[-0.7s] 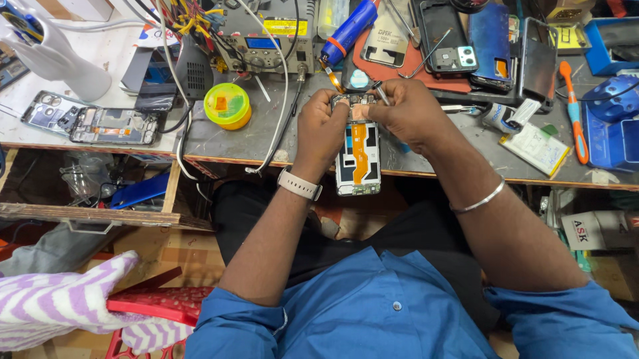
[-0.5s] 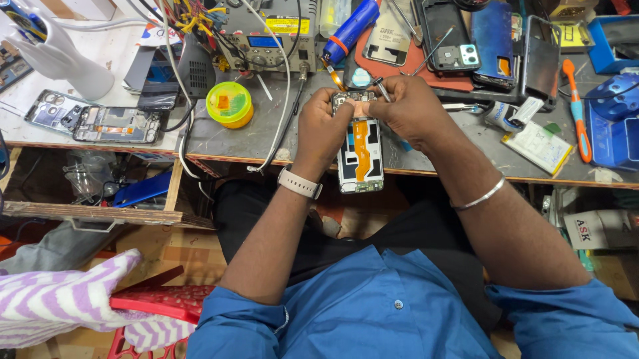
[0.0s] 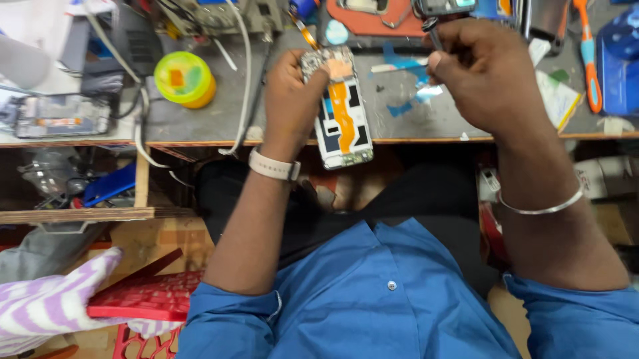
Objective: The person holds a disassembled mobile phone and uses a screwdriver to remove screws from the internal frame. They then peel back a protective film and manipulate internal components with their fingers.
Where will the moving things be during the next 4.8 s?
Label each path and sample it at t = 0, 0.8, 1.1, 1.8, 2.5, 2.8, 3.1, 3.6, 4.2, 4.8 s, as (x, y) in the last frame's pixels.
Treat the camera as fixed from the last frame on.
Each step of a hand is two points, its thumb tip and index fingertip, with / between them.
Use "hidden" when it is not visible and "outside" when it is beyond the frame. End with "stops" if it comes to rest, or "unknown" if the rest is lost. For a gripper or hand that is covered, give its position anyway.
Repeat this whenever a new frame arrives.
metal precision screwdriver: (436, 42) (407, 95) (408, 92) (411, 90) stops
left hand: (325, 69)/(322, 61) (325, 69)/(319, 56) (324, 69)/(315, 52) (310, 75)/(283, 73) (359, 189)/(340, 184) (317, 228)/(307, 221) (330, 253)/(329, 216) (332, 257)/(344, 228) (328, 230)/(324, 197) (305, 201)/(292, 183)
right hand: (432, 59)/(436, 49) (412, 98)/(410, 88) (412, 96)/(411, 86) (413, 97)/(417, 84) (412, 97)/(420, 78) (420, 100)/(427, 83) (432, 106)/(435, 89) (419, 106)/(424, 88) stops

